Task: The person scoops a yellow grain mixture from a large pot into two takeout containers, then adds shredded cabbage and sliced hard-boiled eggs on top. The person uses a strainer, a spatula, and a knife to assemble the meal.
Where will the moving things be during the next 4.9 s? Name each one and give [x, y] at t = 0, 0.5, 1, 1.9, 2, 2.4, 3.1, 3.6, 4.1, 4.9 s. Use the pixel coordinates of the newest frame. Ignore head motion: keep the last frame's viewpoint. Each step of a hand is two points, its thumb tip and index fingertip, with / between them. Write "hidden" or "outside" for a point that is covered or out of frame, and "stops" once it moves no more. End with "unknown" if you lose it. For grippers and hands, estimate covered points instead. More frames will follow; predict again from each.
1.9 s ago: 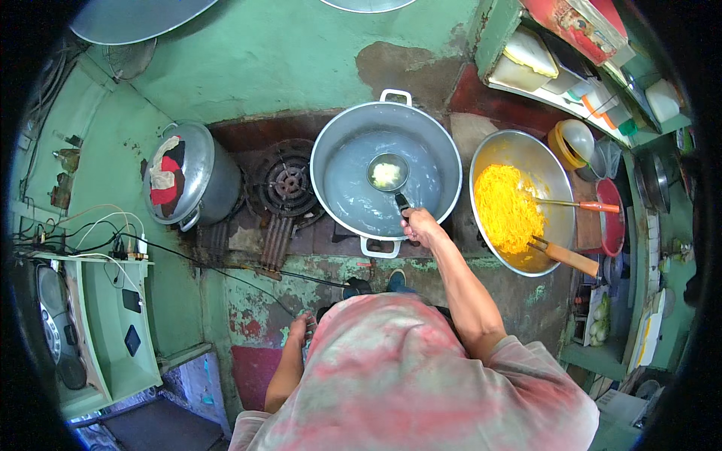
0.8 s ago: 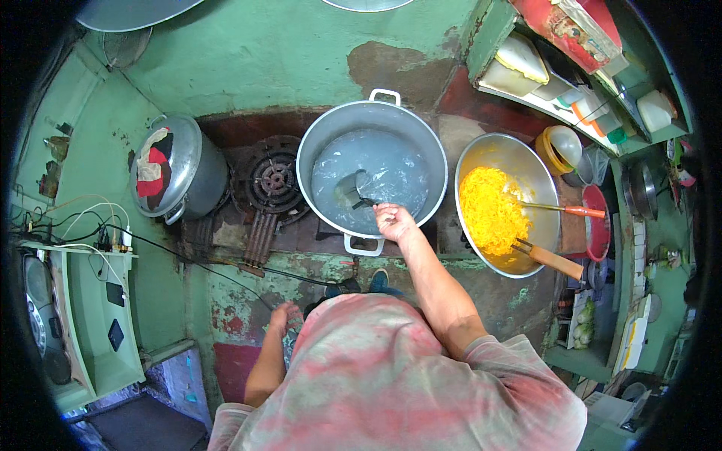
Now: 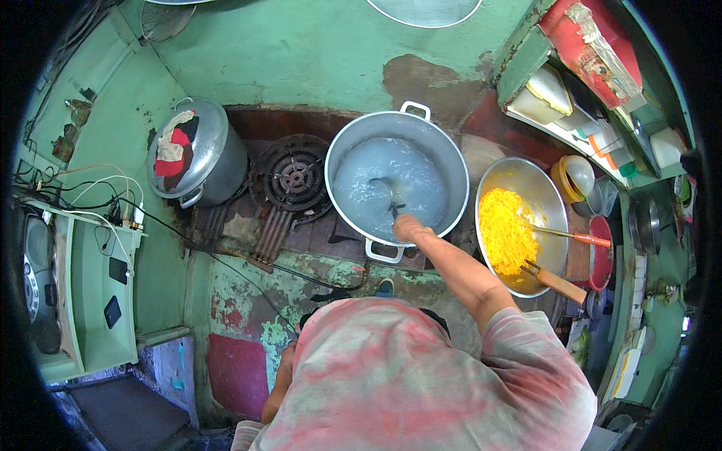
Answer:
mesh strainer with black handle: [385, 193] [392, 203] [406, 210] [401, 212] [402, 214] [396, 211] [401, 209] stops
shredded cabbage: hidden hidden [406, 212] [401, 214] [402, 214] [391, 212] [399, 211] [401, 209] [401, 208] [407, 211]
left hand: [295, 338]/[299, 340] [289, 294]/[293, 294] [299, 317]/[302, 319] [350, 372]/[349, 366] [351, 372]/[350, 369] [328, 359]/[334, 358] [320, 379]/[325, 381] [317, 359]/[322, 360] [326, 362]/[327, 363] [326, 364]/[327, 361]
right hand: [395, 228]/[397, 231] [416, 228]/[409, 232] [422, 243]/[418, 247] [411, 236]/[410, 241] [413, 233]/[416, 237] [417, 224]/[417, 226] [415, 227]/[415, 233] [413, 239]/[411, 245] stops

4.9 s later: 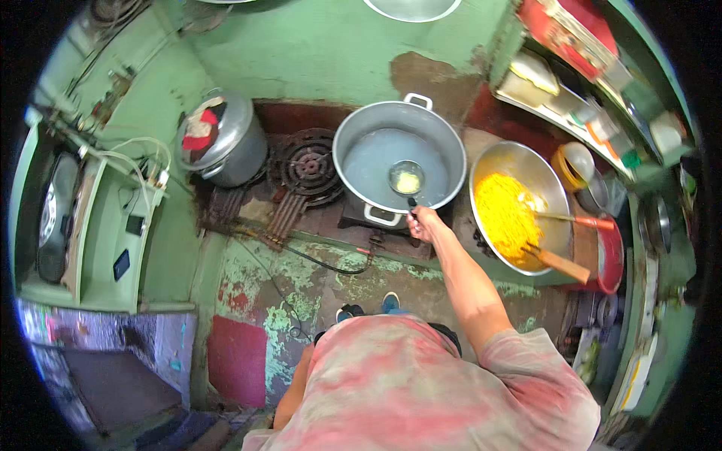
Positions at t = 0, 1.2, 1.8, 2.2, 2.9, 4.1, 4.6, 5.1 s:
shredded cabbage: [407, 183] [403, 178] [403, 177] [409, 178] [406, 180] [402, 168] [406, 184] [401, 167]
left hand: [323, 341]/[324, 339] [316, 333]/[318, 332] [316, 328]/[318, 328] [315, 329]/[317, 329] [313, 331]/[315, 331] [317, 331]/[316, 333] [313, 329]/[315, 329] [318, 334]/[318, 331]

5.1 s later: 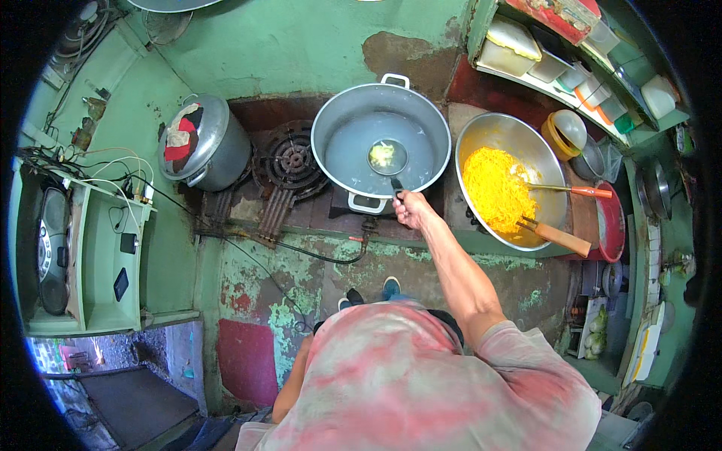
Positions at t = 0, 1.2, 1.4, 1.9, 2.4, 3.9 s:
mesh strainer with black handle: [388, 159] [390, 165] [391, 165] [390, 154] [387, 175] [386, 164]
shredded cabbage: [382, 154] [389, 168] [390, 168] [389, 160] [387, 175] [386, 167]

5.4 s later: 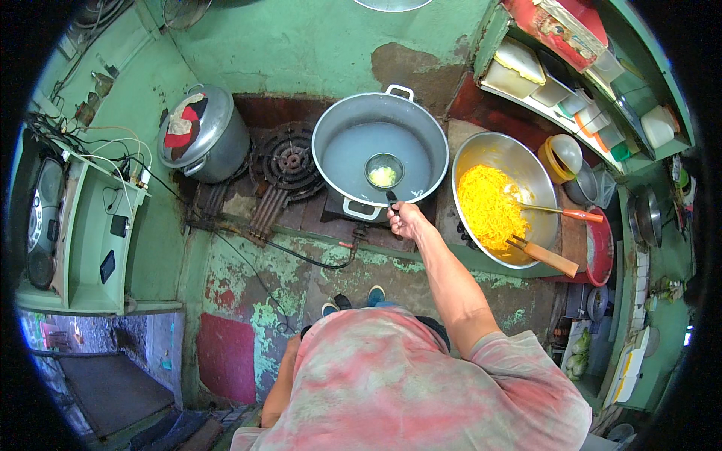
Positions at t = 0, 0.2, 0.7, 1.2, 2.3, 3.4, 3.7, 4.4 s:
mesh strainer with black handle: [385, 174] [387, 168] [389, 172] [388, 172] [388, 170] [382, 170] [419, 149] [521, 169]
shredded cabbage: [382, 177] [385, 175] [389, 176] [389, 175] [389, 173] [386, 164] [421, 150] [521, 177]
left hand: [309, 332]/[308, 331] [309, 334]/[309, 335] [308, 328]/[314, 330] [324, 328]/[327, 332] [313, 328]/[315, 331] [386, 232]/[392, 231] [406, 207]/[416, 207] [502, 212]/[506, 208]
right hand: [393, 206]/[391, 209] [395, 202]/[392, 205] [393, 210]/[393, 213] [393, 209]/[393, 213] [395, 207]/[395, 213] [456, 319]/[455, 319] [472, 325]/[469, 325] [502, 340]/[497, 340]

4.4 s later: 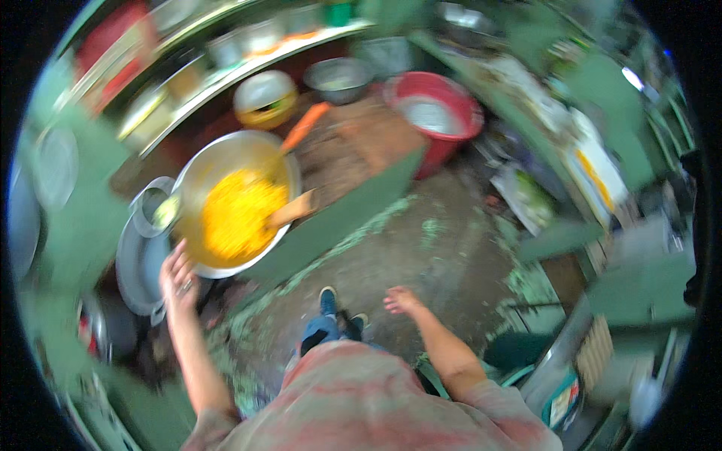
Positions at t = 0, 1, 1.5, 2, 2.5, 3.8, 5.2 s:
mesh strainer with black handle: [157, 209] [523, 61] [586, 103] [594, 107] [592, 111] [594, 111] [603, 144]
shredded cabbage: [166, 211] [526, 64] [586, 103] [595, 107] [594, 111] [597, 114] [602, 143]
left hand: [174, 253]/[183, 241] [503, 88]/[509, 90] [572, 118]/[573, 122] [580, 118]/[582, 122] [585, 122]/[584, 126] [588, 121]/[585, 125] [575, 143]/[578, 145]
right hand: [387, 290]/[387, 291] [512, 233]/[507, 233] [554, 192]/[548, 193] [603, 152]/[600, 156] [612, 159]/[616, 158] [609, 179]/[609, 182] [605, 160]/[605, 156]

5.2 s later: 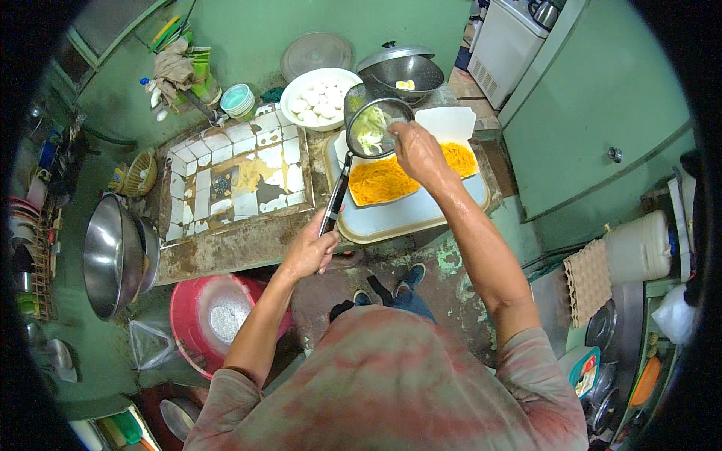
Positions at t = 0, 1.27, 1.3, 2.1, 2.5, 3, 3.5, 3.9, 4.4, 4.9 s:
mesh strainer with black handle: [372, 127] [371, 134] [372, 134] [373, 131] [372, 126] [413, 111] [442, 124] [452, 125] [455, 118] [459, 127]
small metal utensil: [389, 127] [395, 136] [394, 136] [401, 161] [395, 162] [429, 114] [465, 148] [461, 158] [461, 159] [486, 174]
shredded cabbage: [370, 129] [375, 146] [375, 145] [378, 161] [373, 132] [410, 110] [440, 140] [448, 150] [446, 159] [446, 159]
left hand: [336, 236]/[342, 210] [331, 237]/[338, 214] [332, 237]/[338, 213] [328, 229]/[330, 207] [329, 226]/[333, 204] [362, 213]/[367, 191] [379, 207]/[381, 183] [385, 200]/[390, 176] stops
right hand: [404, 142]/[396, 131] [418, 154]/[412, 145] [413, 152]/[407, 142] [423, 169]/[413, 161] [427, 177]/[418, 168] [449, 144]/[441, 125] [478, 169]/[469, 153] [478, 179]/[470, 164] [478, 182]/[473, 166] [490, 185]/[488, 167]

